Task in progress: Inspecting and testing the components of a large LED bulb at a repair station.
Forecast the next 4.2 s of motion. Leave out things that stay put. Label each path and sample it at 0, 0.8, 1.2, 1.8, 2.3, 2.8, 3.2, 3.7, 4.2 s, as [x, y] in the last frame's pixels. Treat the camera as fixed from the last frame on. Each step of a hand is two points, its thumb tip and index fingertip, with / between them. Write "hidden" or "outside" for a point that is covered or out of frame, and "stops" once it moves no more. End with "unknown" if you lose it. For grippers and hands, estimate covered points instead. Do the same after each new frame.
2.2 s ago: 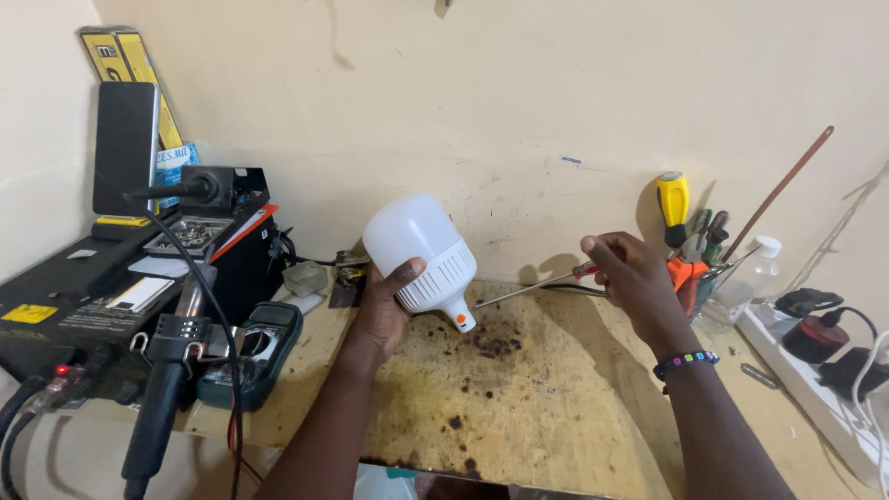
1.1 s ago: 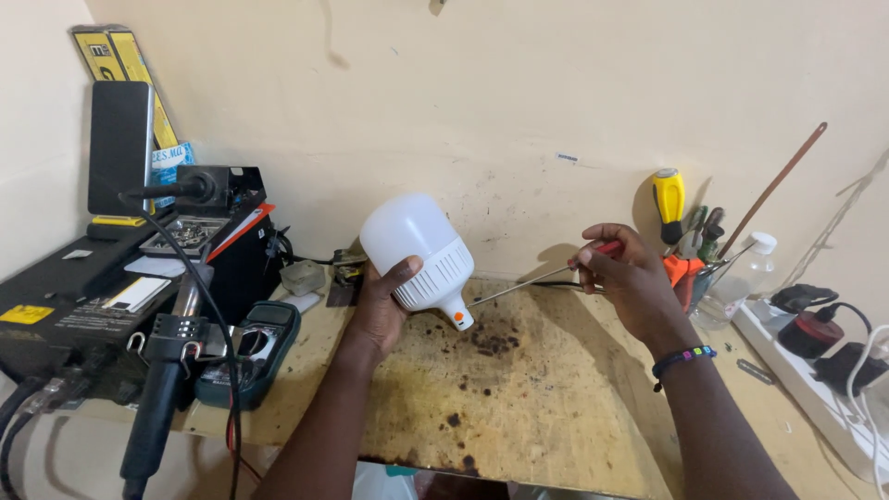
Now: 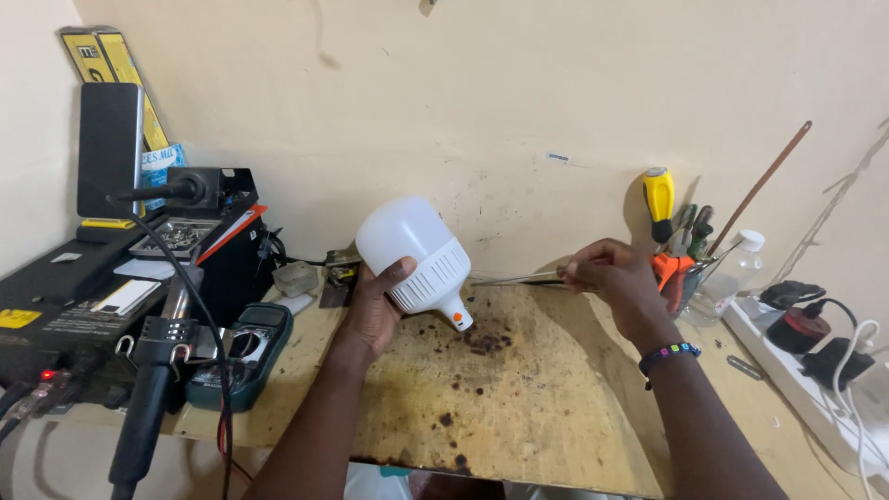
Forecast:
large white LED bulb: [413, 256] [418, 253] [414, 252] [418, 253] [423, 249] [447, 235] [407, 243] [397, 248] [398, 246]
red-handled screwdriver: [542, 281] [572, 310] [572, 310] [572, 310] [572, 310] [572, 310] [572, 310] [543, 295] [539, 264]
left hand: [417, 254]/[399, 235] [422, 252]/[400, 229] [421, 252]/[406, 231] [416, 254]/[408, 232] [405, 247]/[401, 220] [413, 257]/[407, 223] [395, 250]/[395, 220] [413, 248]/[360, 225] [422, 243]/[354, 227]
right hand: [567, 266]/[571, 261] [470, 302]/[469, 306] [486, 300]/[492, 303] [648, 336]/[644, 342] [454, 336]/[480, 252] [471, 287]/[459, 257] [466, 282]/[450, 280] [564, 300]/[554, 286] [567, 245]/[576, 238]

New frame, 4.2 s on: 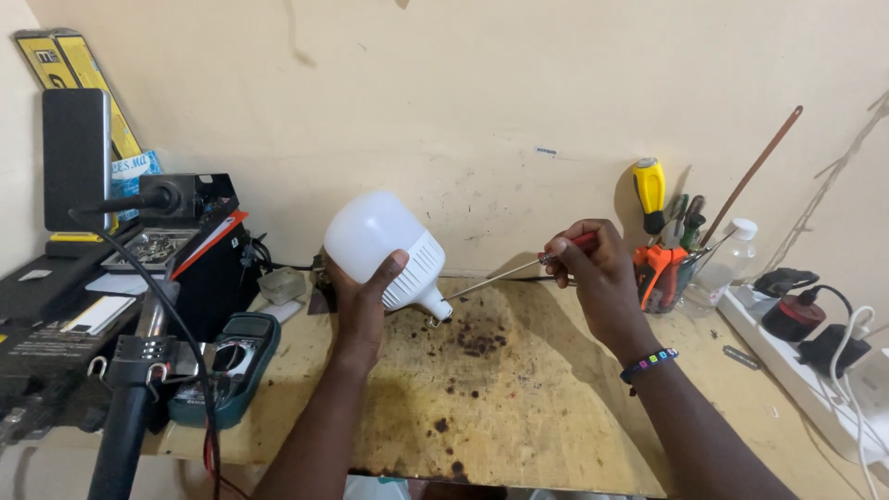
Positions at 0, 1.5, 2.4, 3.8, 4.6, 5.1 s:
large white LED bulb: [385, 250] [384, 251] [373, 246] [378, 231] [383, 231] [388, 232]
white bulb end cap with orange button: [440, 310] [437, 309] [426, 307] [431, 287] stops
left hand: [409, 246]/[339, 232] [409, 246]/[337, 229] [397, 245]/[341, 237] [414, 238]/[331, 231] [427, 247]/[339, 231] [424, 252]/[335, 229]
right hand: [559, 242]/[568, 235] [553, 246]/[544, 222] [544, 258]/[538, 227] [559, 221]/[542, 228] [542, 245]/[547, 232] [548, 235]/[545, 241]

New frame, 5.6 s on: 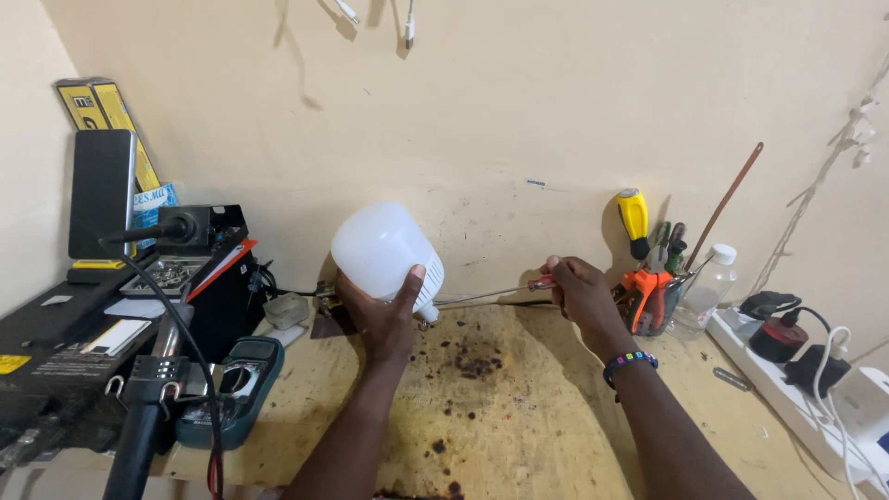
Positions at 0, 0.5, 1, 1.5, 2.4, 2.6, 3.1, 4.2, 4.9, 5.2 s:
large white LED bulb: [388, 257] [388, 258] [388, 258] [386, 259] [388, 258] [390, 260] [387, 259] [396, 260] [406, 264] [406, 264]
red-handled screwdriver: [514, 289] [514, 289] [515, 286] [512, 287] [516, 287] [515, 294] [513, 294] [479, 361] stops
white bulb end cap with orange button: [429, 314] [429, 315] [427, 315] [428, 314] [430, 315] [430, 317] [428, 316] [439, 319] [444, 325] [444, 326]
left hand: [422, 275]/[338, 256] [425, 274]/[339, 254] [423, 276]/[337, 255] [424, 274]/[340, 255] [421, 277]/[339, 256] [423, 277]/[340, 254] [421, 274]/[337, 254] [431, 273]/[359, 257] [436, 275]/[368, 253] [434, 275]/[370, 252]
right hand: [556, 259]/[544, 271] [548, 266]/[541, 270] [547, 270]/[542, 261] [546, 280]/[544, 263] [544, 283]/[546, 263] [557, 262]/[547, 277] [552, 268]/[542, 270] [448, 312]/[453, 309] [455, 327]/[456, 320] [450, 329]/[456, 324]

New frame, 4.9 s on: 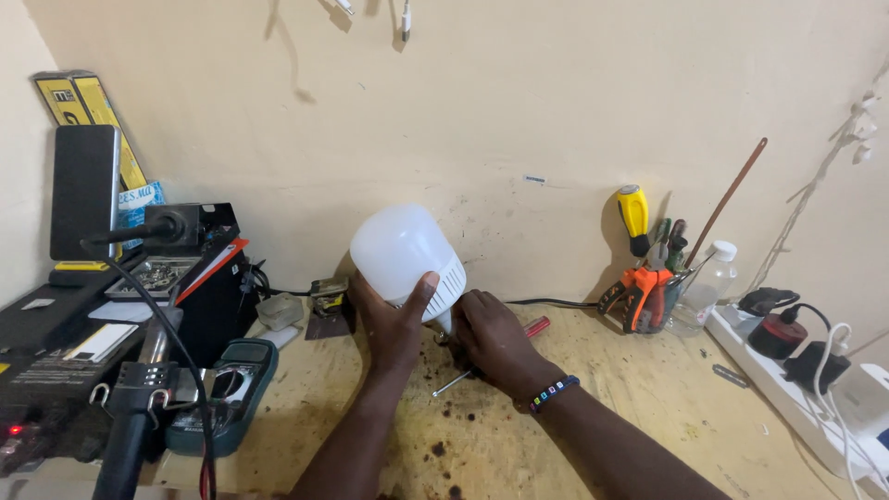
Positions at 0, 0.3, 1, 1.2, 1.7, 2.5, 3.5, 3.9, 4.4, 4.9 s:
right hand: [457, 327]/[458, 320] [453, 328]/[458, 323] [461, 331]/[465, 322] [456, 320]/[463, 318] [458, 326]/[462, 325] [456, 320]/[464, 317] [623, 346]/[623, 343] [670, 350]/[651, 343] [679, 315]/[671, 330] [624, 344]/[606, 338]

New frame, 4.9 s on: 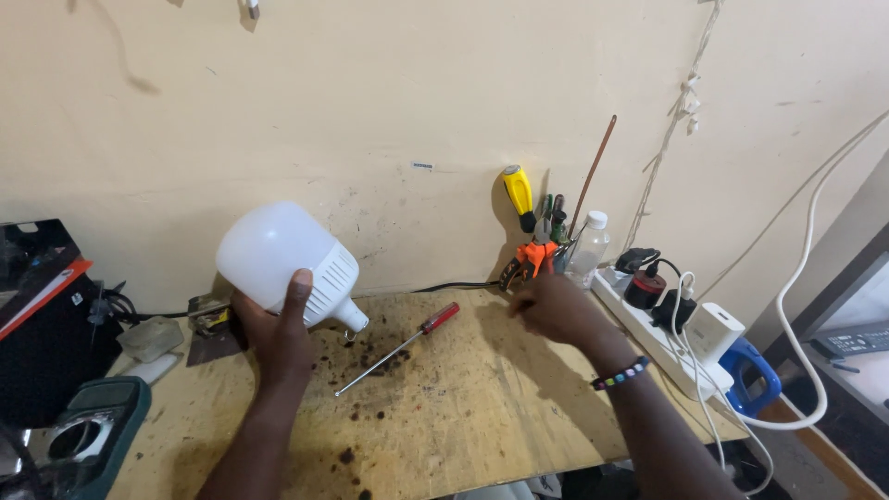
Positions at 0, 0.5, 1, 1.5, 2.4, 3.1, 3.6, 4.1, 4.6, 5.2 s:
large white LED bulb: [288, 264] [273, 267] [277, 269] [276, 268] [289, 269] [284, 268] [278, 267] [292, 267] [304, 276] [301, 264]
white bulb end cap with orange button: [357, 321] [359, 308] [362, 309] [360, 312] [363, 314] [357, 314] [367, 305] [385, 292] [400, 287] [393, 292]
left hand: [314, 266]/[258, 263] [265, 259]/[245, 270] [263, 253]/[249, 266] [259, 259]/[247, 268] [279, 267]/[252, 264] [263, 269]/[251, 263] [245, 268]/[256, 260] [253, 267]/[269, 259] [243, 260]/[228, 267] [270, 267]/[252, 241]
right hand: [525, 315]/[509, 312] [346, 323]/[348, 300] [352, 315]/[354, 307] [351, 315]/[352, 311] [339, 319]/[343, 306] [347, 319]/[350, 308] [353, 317]/[356, 293] [374, 303]/[372, 278] [390, 300]/[393, 270] [385, 302]/[393, 280]

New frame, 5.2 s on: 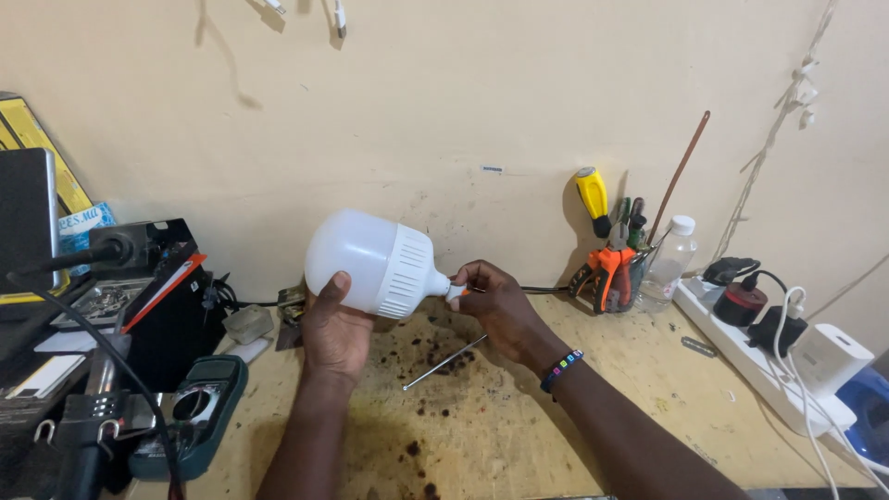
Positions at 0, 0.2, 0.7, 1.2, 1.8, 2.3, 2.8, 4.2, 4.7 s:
large white LED bulb: [372, 264] [371, 266] [374, 261] [374, 249] [375, 246] [371, 247] [373, 252] [368, 250] [377, 255]
white bulb end cap with orange button: [456, 293] [453, 298] [452, 300] [442, 306] [444, 306] [450, 299] stops
left hand: [345, 266]/[331, 241] [340, 264]/[336, 243] [384, 272]/[373, 255] [395, 278]/[392, 263] [393, 284]/[398, 263] [405, 298]/[409, 264] [403, 310]/[407, 262] [398, 310]/[399, 253] [408, 320]/[402, 258]
right hand: [448, 303]/[456, 281] [441, 312]/[454, 288] [434, 322]/[442, 284] [431, 321]/[443, 298] [420, 323]/[440, 297] [429, 311]/[451, 293] [433, 305]/[459, 287] [442, 302]/[444, 284] [446, 305]/[448, 298]

